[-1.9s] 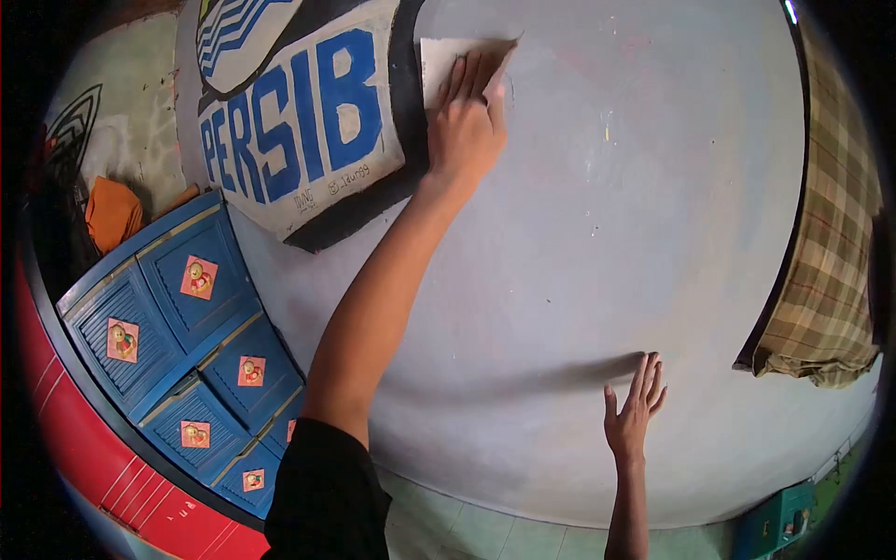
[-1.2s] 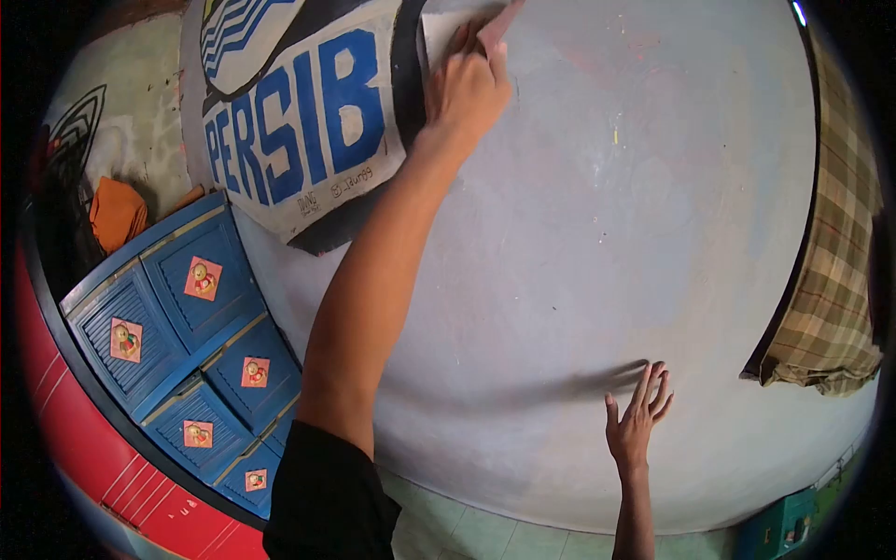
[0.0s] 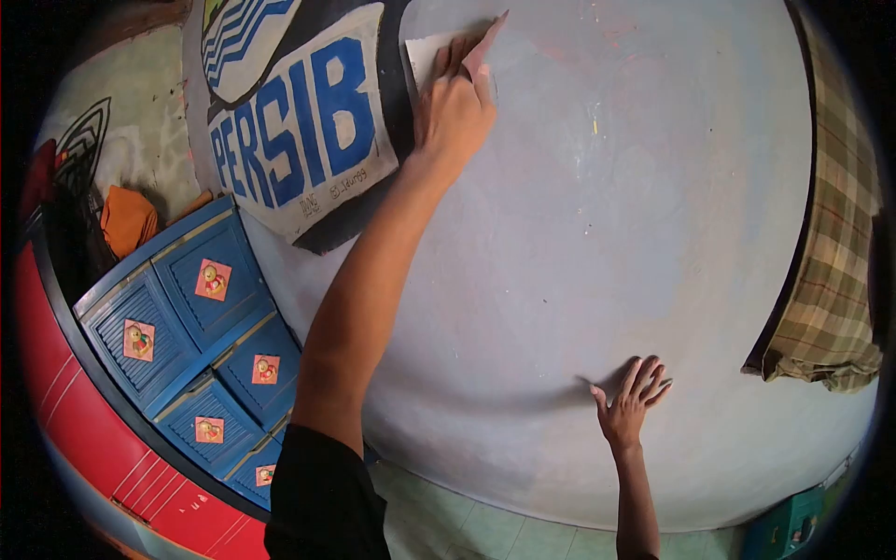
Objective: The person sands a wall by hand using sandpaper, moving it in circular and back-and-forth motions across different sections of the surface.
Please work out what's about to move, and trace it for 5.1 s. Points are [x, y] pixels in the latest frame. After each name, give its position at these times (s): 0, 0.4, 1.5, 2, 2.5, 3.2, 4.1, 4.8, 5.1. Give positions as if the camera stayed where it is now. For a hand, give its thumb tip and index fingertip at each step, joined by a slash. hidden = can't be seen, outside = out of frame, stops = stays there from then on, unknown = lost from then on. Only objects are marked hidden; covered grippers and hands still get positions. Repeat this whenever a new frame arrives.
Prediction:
reddish-brown sandpaper sheet: [451, 56] [460, 57] [445, 84] [547, 63] [581, 26] [585, 40] [591, 49] [596, 14] [622, 80]
left hand: [492, 61]/[469, 41] [498, 73]/[490, 42] [478, 91]/[464, 85] [574, 92]/[578, 55] [612, 55]/[604, 25] [630, 61]/[615, 27] [630, 72]/[632, 35] [634, 35]/[627, 5] [649, 96]/[663, 45]
right hand: [595, 384]/[643, 356] [592, 386]/[643, 359] [591, 389]/[636, 358] [590, 390]/[632, 360] [590, 393]/[630, 359] [593, 395]/[627, 361] [622, 399]/[653, 367] [675, 399]/[706, 365] [686, 411]/[713, 373]

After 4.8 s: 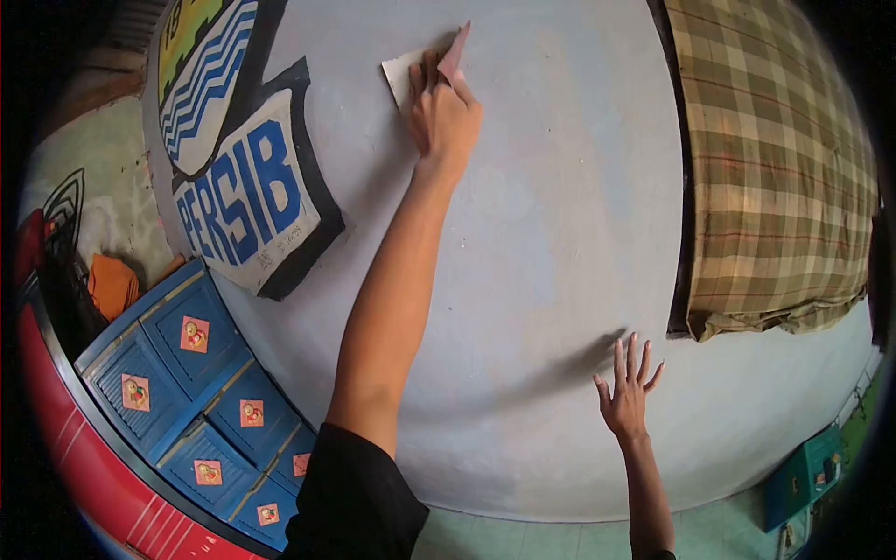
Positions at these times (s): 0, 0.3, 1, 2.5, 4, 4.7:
reddish-brown sandpaper sheet: [427, 70] [448, 121] [478, 112] [593, 330] [615, 383] [608, 384]
left hand: [459, 76]/[455, 50] [479, 123]/[477, 77] [512, 130]/[514, 94] [594, 369]/[621, 339] [629, 401]/[630, 376] [624, 400]/[616, 380]
right hand: [597, 375]/[621, 339] [611, 384]/[629, 345] [597, 372]/[616, 329] [637, 399]/[667, 371] [655, 420]/[682, 399] [706, 406]/[725, 390]

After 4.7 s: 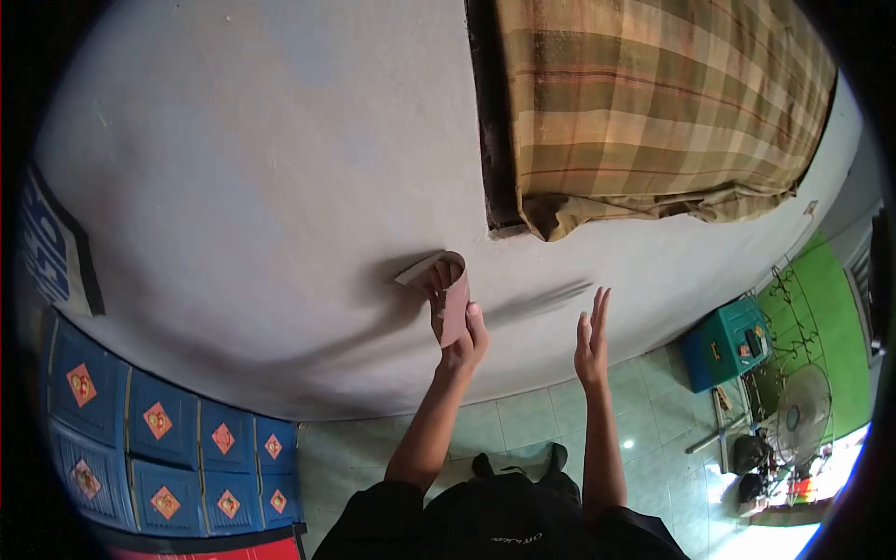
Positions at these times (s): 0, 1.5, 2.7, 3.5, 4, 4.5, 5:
reddish-brown sandpaper sheet: [441, 290] [511, 310] [510, 308] [511, 288] [518, 285] [523, 289] [523, 291]
left hand: [467, 307]/[451, 283] [527, 323]/[525, 296] [525, 322]/[520, 297] [524, 307]/[523, 281] [528, 303]/[527, 276] stops

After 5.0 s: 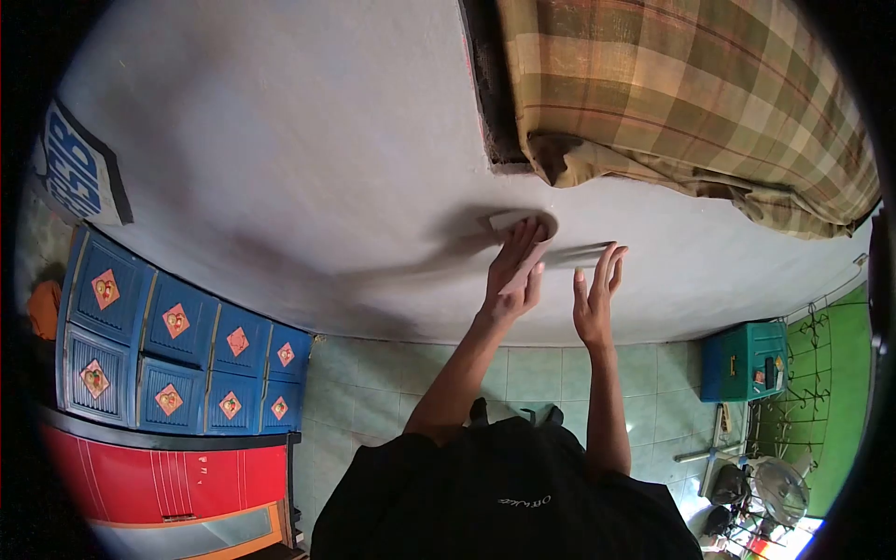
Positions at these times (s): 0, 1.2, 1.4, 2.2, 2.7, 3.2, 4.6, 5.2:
reddish-brown sandpaper sheet: [528, 238] [494, 274] [489, 220] [468, 282] [426, 278] [389, 268] [303, 239] [318, 267]
left hand: [534, 259]/[539, 229] [512, 277]/[503, 257] [507, 243]/[502, 235] [485, 285]/[474, 268] [443, 280]/[433, 263] [404, 273]/[395, 257] [323, 248]/[308, 246] [334, 269]/[319, 258]

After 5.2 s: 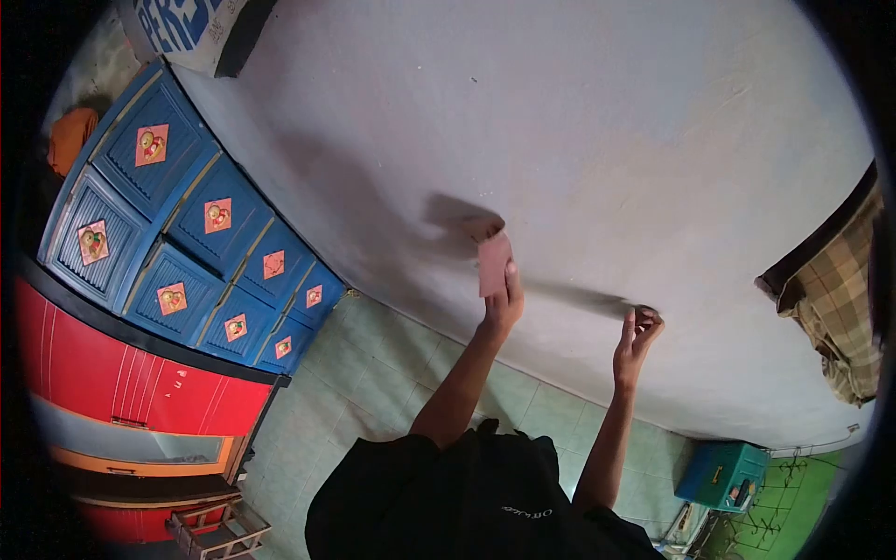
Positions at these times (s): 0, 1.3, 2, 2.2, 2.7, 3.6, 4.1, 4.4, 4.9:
reddish-brown sandpaper sheet: [491, 252] [468, 236] [413, 212] [398, 192] [376, 189] [385, 196] [394, 217] [393, 214] [370, 198]
left hand: [510, 264]/[497, 242] [489, 254]/[480, 228] [430, 233]/[425, 210] [411, 211]/[406, 187] [388, 205]/[385, 182] [394, 217]/[390, 192] [400, 236]/[401, 215] [401, 231]/[398, 212] [385, 208]/[384, 188]
right hand: [630, 311]/[640, 309] [626, 312]/[639, 307] [585, 291]/[594, 288] [538, 279]/[543, 273] [509, 260]/[518, 253] [494, 255]/[511, 250] [491, 260]/[508, 253] stops

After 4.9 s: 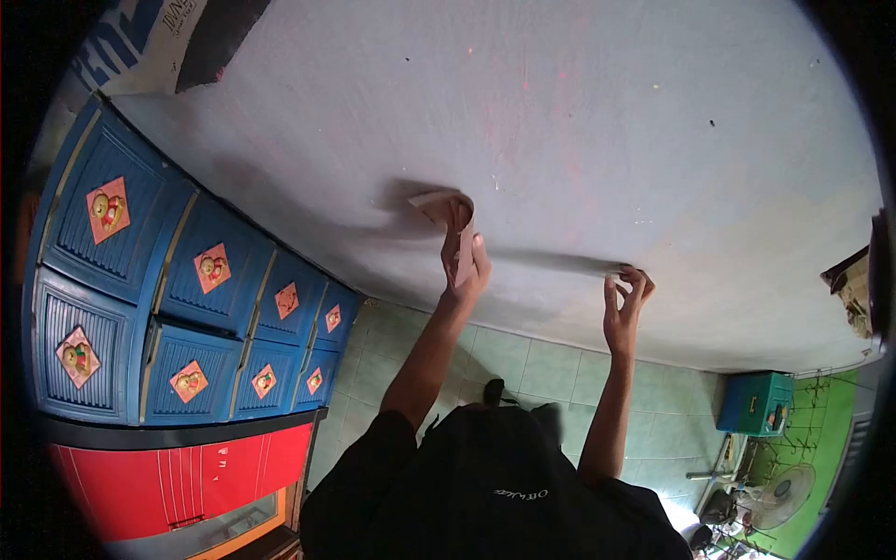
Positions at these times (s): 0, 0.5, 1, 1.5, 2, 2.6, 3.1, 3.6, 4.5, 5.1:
reddish-brown sandpaper sheet: [452, 223] [500, 205] [497, 173] [512, 275] [529, 309] [834, 312] [804, 231] [774, 258] [835, 250] [811, 277]
left hand: [475, 232]/[469, 207] [513, 226]/[512, 194] [521, 208]/[515, 173] [514, 298]/[522, 282] [521, 321]/[520, 312] [488, 245]/[480, 245] [500, 239]/[494, 237] stops
right hand: [607, 279]/[622, 267] [605, 278]/[621, 269] [605, 280]/[622, 268] [576, 299]/[597, 273] [528, 333]/[520, 293] [821, 283]/[851, 273] [762, 223]/[805, 205] [748, 247]/[781, 227] [821, 236]/[846, 230] [800, 268]/[822, 263]

